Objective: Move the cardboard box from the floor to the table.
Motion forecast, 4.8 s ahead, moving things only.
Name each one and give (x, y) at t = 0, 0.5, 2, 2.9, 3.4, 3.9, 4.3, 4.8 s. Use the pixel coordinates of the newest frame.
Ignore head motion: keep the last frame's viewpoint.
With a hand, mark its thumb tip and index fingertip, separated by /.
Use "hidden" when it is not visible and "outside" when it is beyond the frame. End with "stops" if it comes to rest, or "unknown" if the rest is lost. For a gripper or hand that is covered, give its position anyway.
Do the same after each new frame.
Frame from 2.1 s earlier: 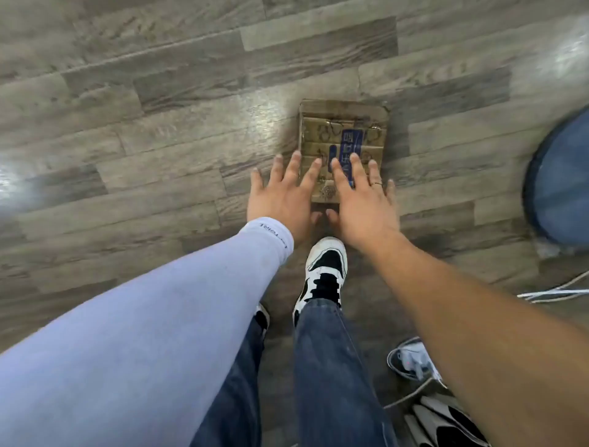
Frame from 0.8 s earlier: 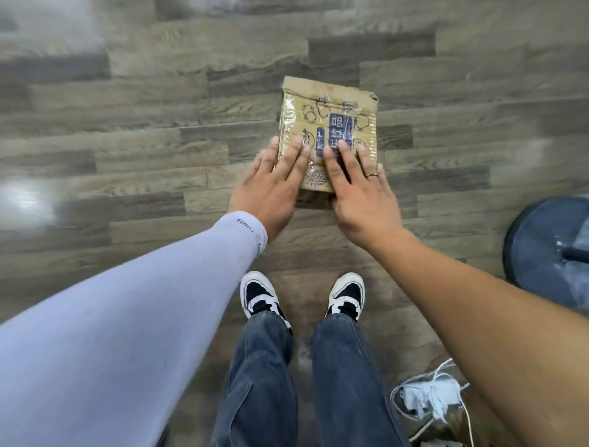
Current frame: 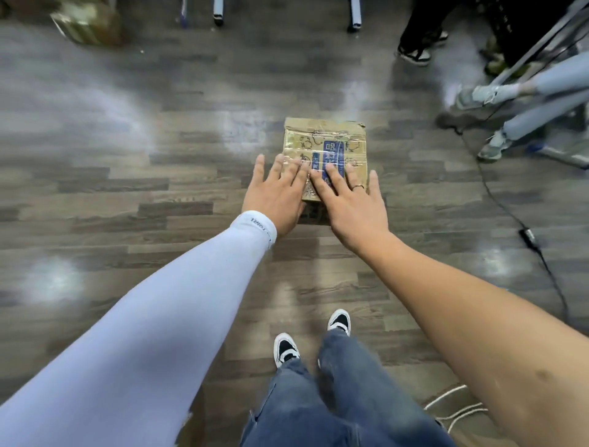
taped cardboard box with blue print: (325, 166) (317, 77) outside outside outside outside outside outside
left hand: (303, 197)/(303, 160) (295, 105)/(288, 73) outside outside outside outside outside outside
right hand: (330, 197)/(316, 165) (320, 110)/(305, 75) outside outside outside outside outside outside

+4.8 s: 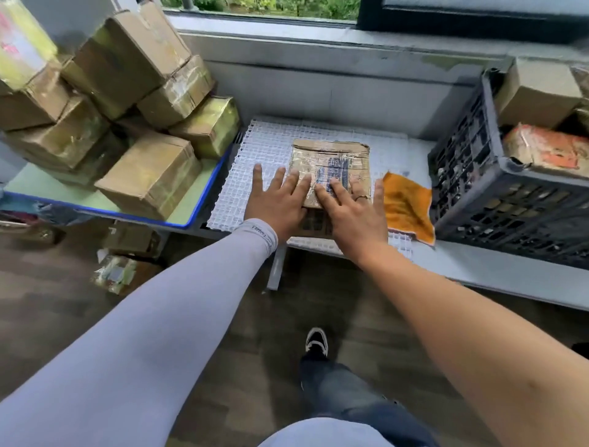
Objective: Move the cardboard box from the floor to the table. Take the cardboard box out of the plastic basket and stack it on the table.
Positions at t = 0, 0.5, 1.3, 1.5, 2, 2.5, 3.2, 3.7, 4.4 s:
taped cardboard box with blue print: (329, 182) (334, 151) (334, 142) (337, 140) (323, 142) (316, 142) (318, 140) stops
left hand: (308, 201)/(307, 170) (319, 167)/(316, 145) (330, 143)/(331, 119) (330, 144)/(329, 122) (316, 154)/(303, 140) (296, 97)/(293, 117) (285, 98)/(293, 126) (296, 117)/(299, 130) (288, 101)/(295, 120)
right hand: (333, 209)/(320, 181) (338, 174)/(326, 151) (357, 173)/(334, 145) (360, 176)/(338, 144) (345, 154)/(360, 136) (345, 172)/(356, 141) (370, 122)/(359, 143) (354, 134)/(350, 138) (360, 109)/(349, 137)

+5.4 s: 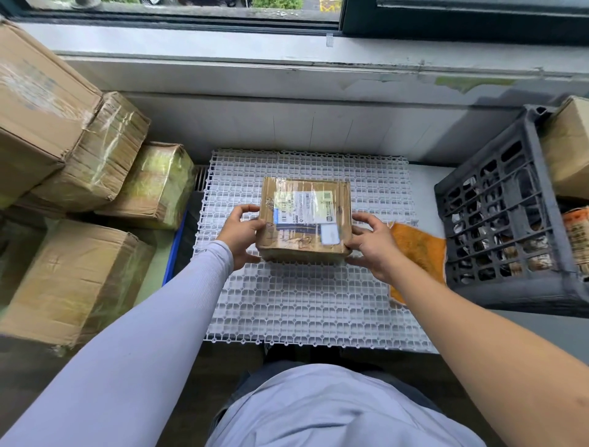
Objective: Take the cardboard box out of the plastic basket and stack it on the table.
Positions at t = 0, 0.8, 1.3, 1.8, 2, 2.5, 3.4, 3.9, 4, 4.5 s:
taped cardboard box with blue print: (305, 219) (300, 218) (295, 221) (281, 208) (264, 188) (229, 154) (224, 160) stops
left hand: (262, 225)/(262, 213) (273, 216)/(256, 206) (301, 272)/(272, 222) (264, 248)/(251, 203) (239, 225)/(233, 187) (216, 184)/(213, 160) (240, 177)/(233, 150) (366, 155)/(351, 124) (412, 147)/(395, 116) outside
right hand: (347, 250)/(352, 221) (311, 247)/(350, 204) (295, 251)/(317, 210) (313, 247)/(282, 211) (291, 230)/(262, 192) (247, 191)/(225, 157) (243, 178)/(246, 150) (384, 149)/(394, 111) (428, 137)/(441, 96) outside

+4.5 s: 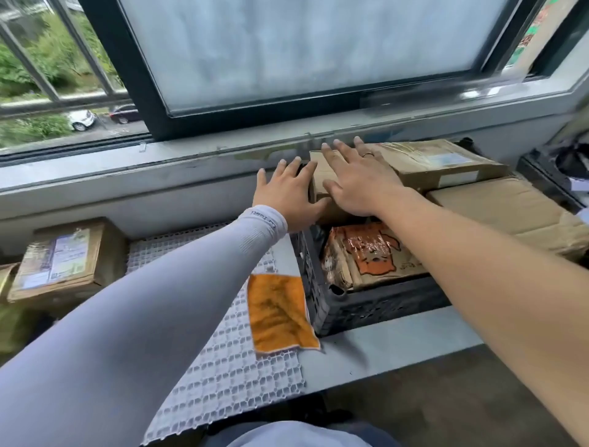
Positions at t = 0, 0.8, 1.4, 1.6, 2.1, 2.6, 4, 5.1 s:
small plain cardboard box: (329, 180) (335, 169) (251, 155) (204, 195) (157, 268) (157, 299) (155, 304) (156, 310)
left hand: (328, 194)/(313, 157) (325, 195)/(322, 156) (245, 189)/(230, 147) (202, 224)/(182, 192) (153, 300)/(137, 272) (136, 341)/(139, 305) (109, 292)/(127, 293) (120, 334)/(121, 303)
right hand: (325, 179)/(325, 142) (329, 194)/(335, 162) (253, 192)/(251, 157) (214, 229)/(206, 198) (157, 298)/(151, 270) (136, 338)/(152, 304) (158, 290)/(161, 288) (163, 319)/(169, 303)

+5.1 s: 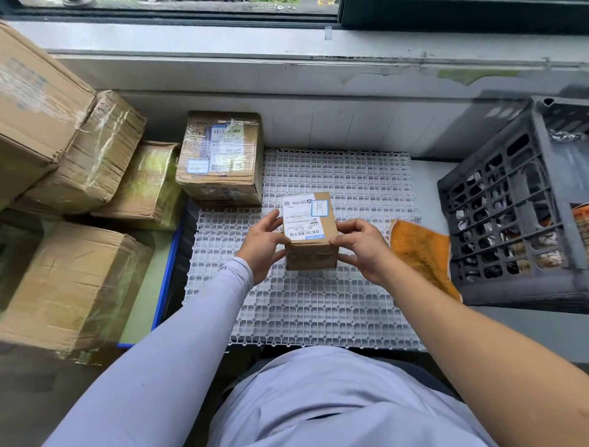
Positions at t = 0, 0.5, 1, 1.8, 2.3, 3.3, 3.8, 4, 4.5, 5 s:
small plain cardboard box: (309, 230) (310, 239) (309, 239) (312, 231) (312, 204) (291, 150) (292, 149) (285, 149) stops
left hand: (286, 246)/(280, 214) (287, 232)/(287, 223) (289, 235)/(282, 215) (282, 270)/(294, 234) (292, 254)/(301, 213) (290, 192)/(284, 150) (294, 182)/(289, 144) (307, 171)/(298, 136) (399, 167)/(374, 130) (479, 176)/(440, 141)
right hand: (331, 244)/(336, 229) (340, 265)/(339, 249) (343, 260)/(335, 248) (311, 262)/(312, 232) (337, 232)/(317, 197) (299, 198)/(296, 153) (302, 185)/(306, 145) (310, 172)/(323, 138) (399, 163)/(408, 126) (478, 164)/(482, 111)

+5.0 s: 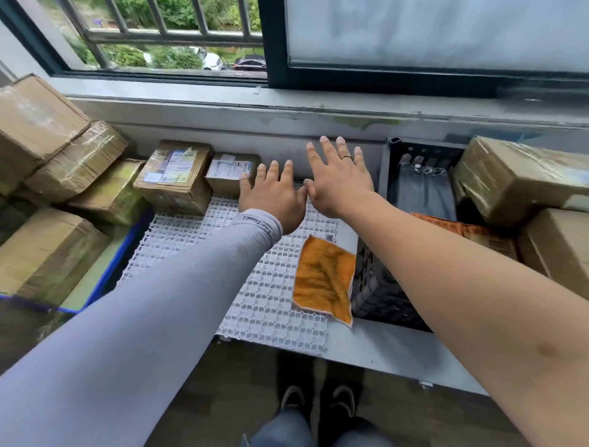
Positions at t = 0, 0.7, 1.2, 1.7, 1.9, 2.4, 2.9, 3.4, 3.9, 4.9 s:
wide taped cardboard box with white labels: (526, 182) (526, 182) (526, 182) (518, 169) (517, 169) (537, 137) (478, 115) (369, 117) (288, 170) (244, 251)
left hand: (303, 184)/(286, 159) (419, 166)/(407, 127) (565, 190)/(553, 145) (563, 195)/(548, 162) (560, 194)/(547, 164) (582, 162)/(583, 119) (511, 161)/(499, 116) (341, 159)/(340, 117) (238, 213)/(238, 186) (197, 275)/(202, 260)
right hand: (308, 176)/(313, 140) (420, 162)/(433, 120) (581, 201)/outside outside/(580, 161) (584, 200)/(578, 164) outside (543, 166)/(572, 104) (369, 164)/(395, 114) (263, 217)/(280, 177) (217, 280)/(228, 256)

